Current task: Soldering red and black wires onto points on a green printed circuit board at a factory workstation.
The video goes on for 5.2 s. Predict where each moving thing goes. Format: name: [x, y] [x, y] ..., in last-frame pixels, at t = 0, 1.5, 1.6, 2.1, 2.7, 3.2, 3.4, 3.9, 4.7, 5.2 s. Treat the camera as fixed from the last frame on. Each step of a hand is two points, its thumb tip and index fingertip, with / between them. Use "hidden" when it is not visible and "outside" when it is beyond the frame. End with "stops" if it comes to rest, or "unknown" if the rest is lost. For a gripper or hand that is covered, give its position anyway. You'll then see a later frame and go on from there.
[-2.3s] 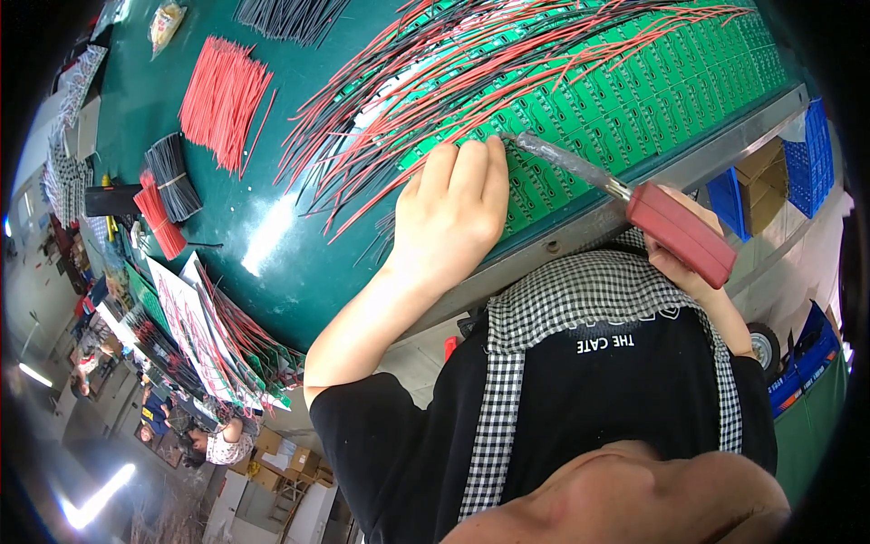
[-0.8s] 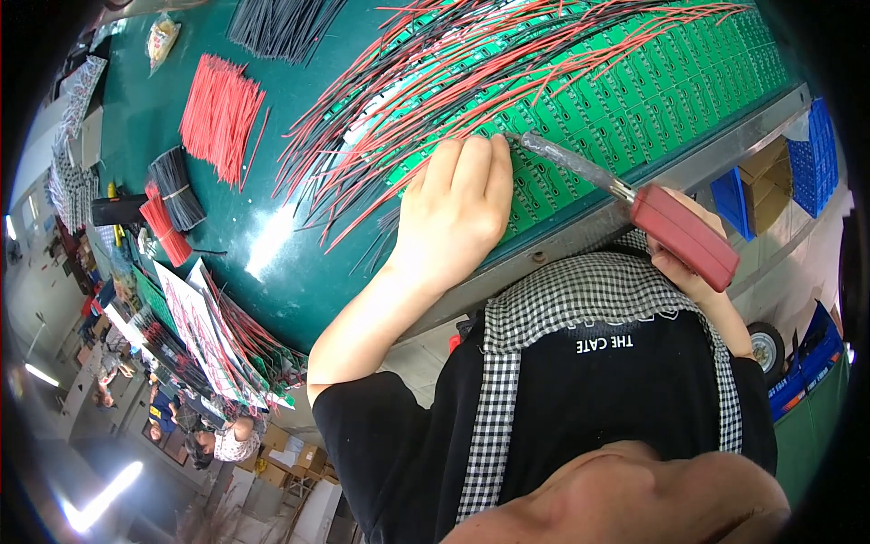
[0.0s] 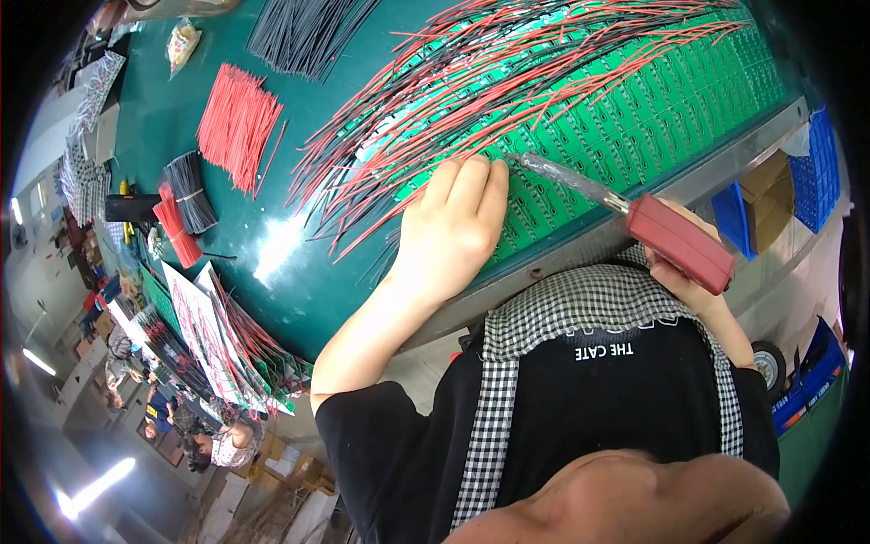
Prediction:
red soldering gun: [654, 228] [682, 208] [704, 221] [677, 230] [663, 219] [666, 218] [681, 215] [675, 210] [669, 217] [696, 208]
left hand: [483, 195]/[499, 164] [475, 204]/[489, 171] [474, 191]/[487, 150] [486, 185]/[503, 156] [482, 178]/[499, 147] [483, 178]/[498, 147] [483, 178]/[495, 148] [496, 165]/[513, 135] stops
right hand: [648, 273]/[647, 206] [672, 254]/[674, 208] [682, 270]/[683, 210] [670, 275]/[662, 198] [655, 266]/[654, 192] [652, 270]/[654, 195] [670, 263]/[663, 185] [668, 260]/[662, 183] [652, 269]/[669, 186] [683, 248]/[678, 178]

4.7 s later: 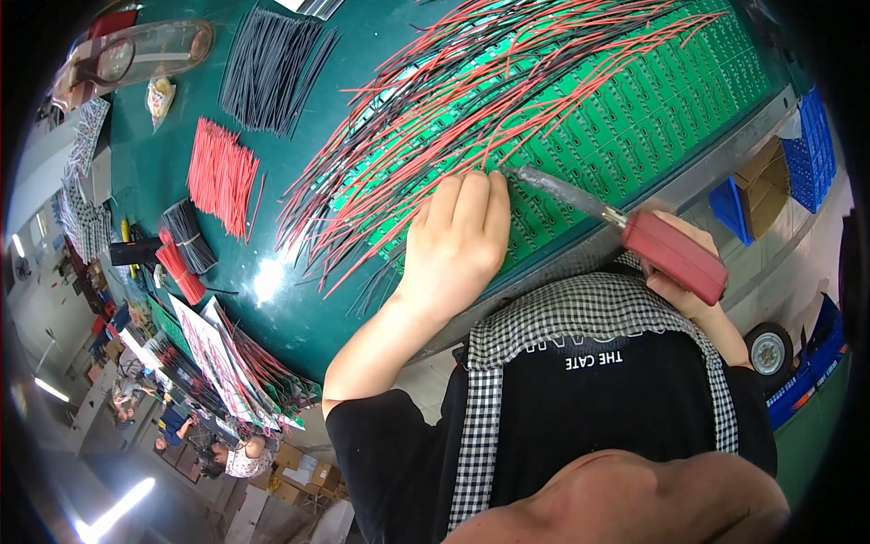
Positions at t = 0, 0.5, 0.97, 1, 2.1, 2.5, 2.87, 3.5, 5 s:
red soldering gun: [651, 239] [679, 228] [663, 227] [663, 227] [684, 220] [672, 226] [664, 223] [669, 219] [666, 229]
left hand: [484, 206]/[489, 176] [482, 212]/[490, 185] [490, 190]/[498, 165] [489, 190]/[499, 162] [486, 191]/[497, 159] [502, 183]/[515, 152] [501, 180]/[515, 149] [499, 181]/[514, 148] [513, 172]/[527, 143]
right hand: [635, 291]/[650, 208] [664, 271]/[661, 196] [659, 277]/[648, 199] [659, 277]/[647, 200] [674, 269]/[667, 196] [665, 270]/[658, 203] [657, 264]/[653, 204] [663, 267]/[657, 194] [651, 270]/[672, 196]

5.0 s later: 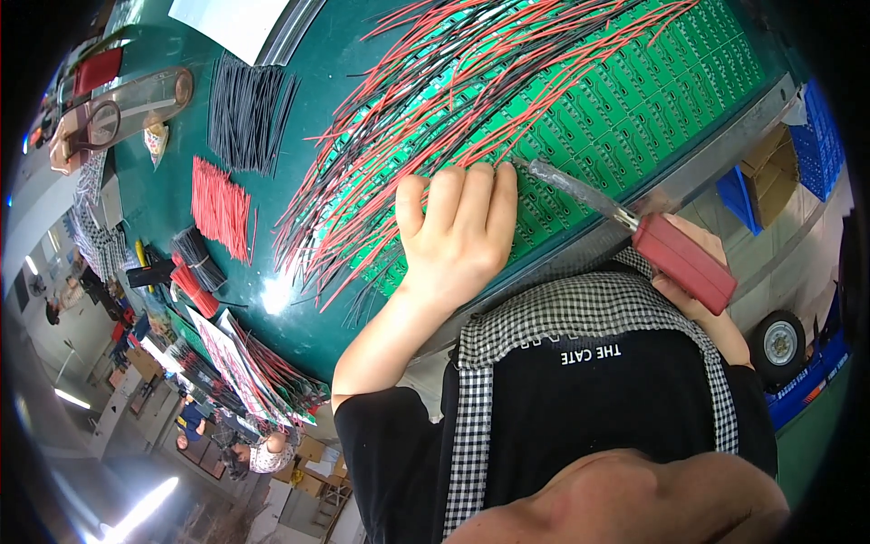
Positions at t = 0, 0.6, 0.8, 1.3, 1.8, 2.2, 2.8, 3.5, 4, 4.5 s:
red soldering gun: [657, 242] [684, 226] [677, 225] [669, 234] [712, 213] [715, 220] [725, 228] [718, 216] [696, 139] [718, 178]
small bunch of black wires: hidden hidden hidden hidden hidden hidden [262, 98] [252, 104] [241, 105] [246, 116]
left hand: [489, 195]/[501, 165] [501, 189]/[511, 160] [505, 179]/[519, 153] [505, 177]/[517, 154] [483, 176]/[491, 155] [287, 119]/[273, 112] [277, 113]/[264, 112] [275, 124]/[273, 108] [267, 117]/[261, 105] [256, 128]/[244, 121]
right hand: [640, 284]/[664, 208] [677, 276]/[670, 196] [673, 274]/[665, 195] [656, 279]/[666, 211] [696, 266]/[689, 202] [699, 272]/[699, 207] [707, 274]/[712, 215] [691, 258]/[687, 222] [658, 199]/[646, 155] [701, 256]/[696, 218]

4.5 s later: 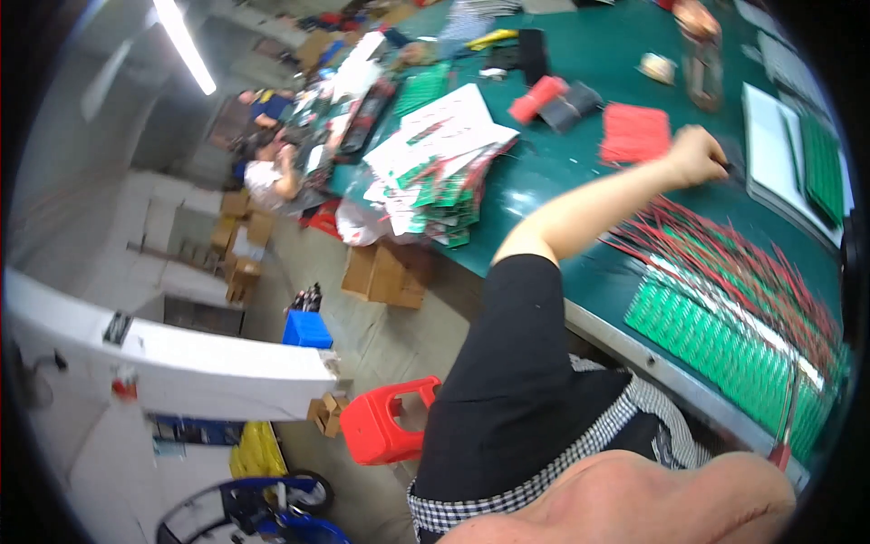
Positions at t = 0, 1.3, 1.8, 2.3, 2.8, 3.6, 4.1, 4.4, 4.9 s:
red soldering gun: [780, 454] [768, 441] [753, 448] [724, 462] [718, 460] [730, 465] [727, 462] [722, 462] [732, 475]
small bunch of black wires: [726, 166] [723, 412] hidden hidden hidden hidden hidden hidden hidden
left hand: [722, 175]/[719, 162] [730, 408]/[727, 416] [763, 366]/[763, 368] [734, 338]/[749, 335] [729, 340]/[746, 341] [731, 339]/[748, 341] [739, 347]/[755, 347] stops
right hand: [737, 488]/[751, 469] [747, 451]/[778, 438] [736, 458]/[764, 445] [706, 470]/[731, 450] [696, 467]/[725, 450] [712, 468]/[732, 451] [710, 471]/[734, 452] [703, 470]/[733, 453] [717, 477]/[735, 459]

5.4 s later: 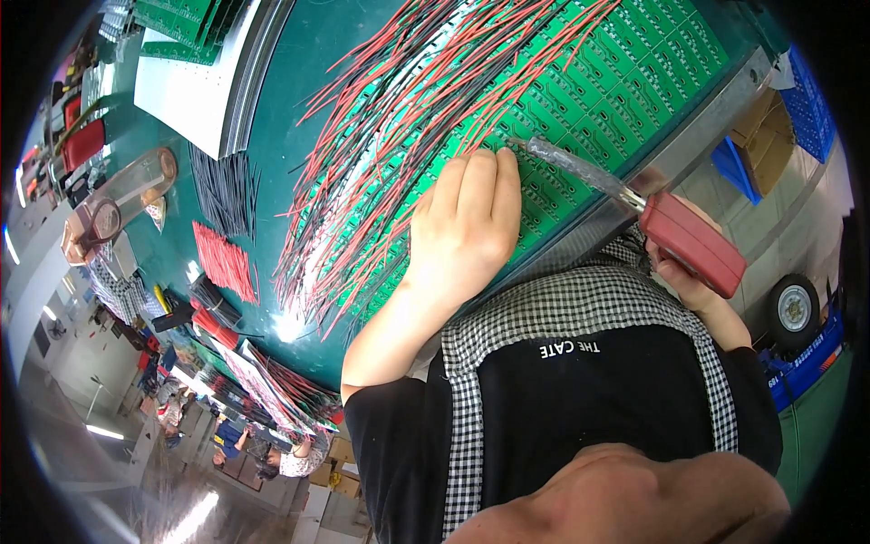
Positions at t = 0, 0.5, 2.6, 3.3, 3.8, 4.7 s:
red soldering gun: [665, 224] [670, 228] [680, 221] [701, 215] [695, 217] [690, 219]
left hand: [495, 185]/[501, 152] [491, 188]/[502, 149] [516, 166]/[523, 131] [510, 167]/[530, 130] [532, 158]/[542, 119] [532, 155]/[543, 114]
right hand: [653, 268]/[660, 200] [647, 269]/[663, 202] [664, 260]/[677, 200] [688, 261]/[686, 184] [686, 266]/[686, 191] [677, 260]/[684, 201]

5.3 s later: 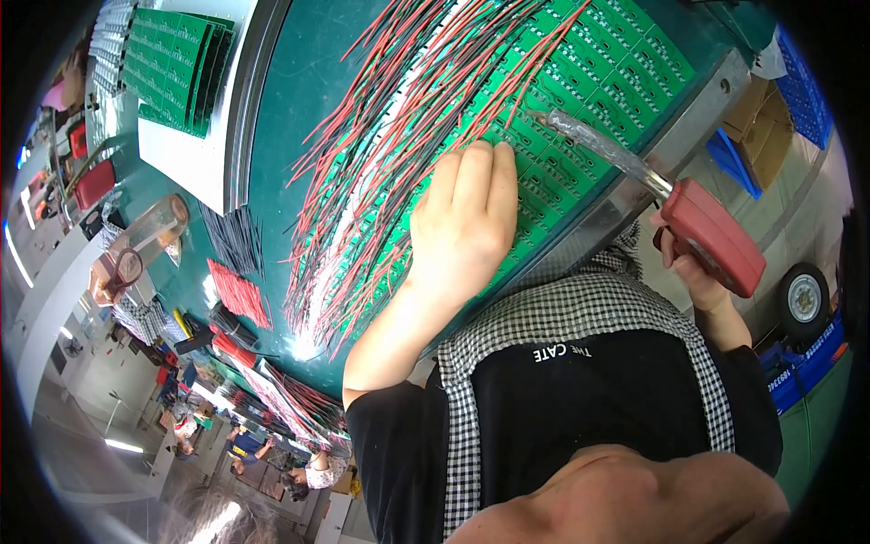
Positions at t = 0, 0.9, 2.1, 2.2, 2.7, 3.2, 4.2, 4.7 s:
red soldering gun: [687, 214] [682, 214] [694, 201] [693, 201] [690, 211] [712, 199] [701, 212] [693, 212]
left hand: [496, 177]/[508, 141] [507, 155]/[520, 123] [520, 151]/[528, 117] [518, 152]/[530, 117] [520, 159]/[524, 124] [527, 151]/[534, 115] [531, 152]/[535, 117] [529, 157]/[534, 122]
right hand: [673, 268]/[672, 194] [672, 261]/[676, 192] [690, 250]/[689, 170] [688, 253]/[686, 175] [674, 262]/[694, 181] [705, 247]/[694, 178] [688, 262]/[693, 184] [691, 264]/[691, 179]

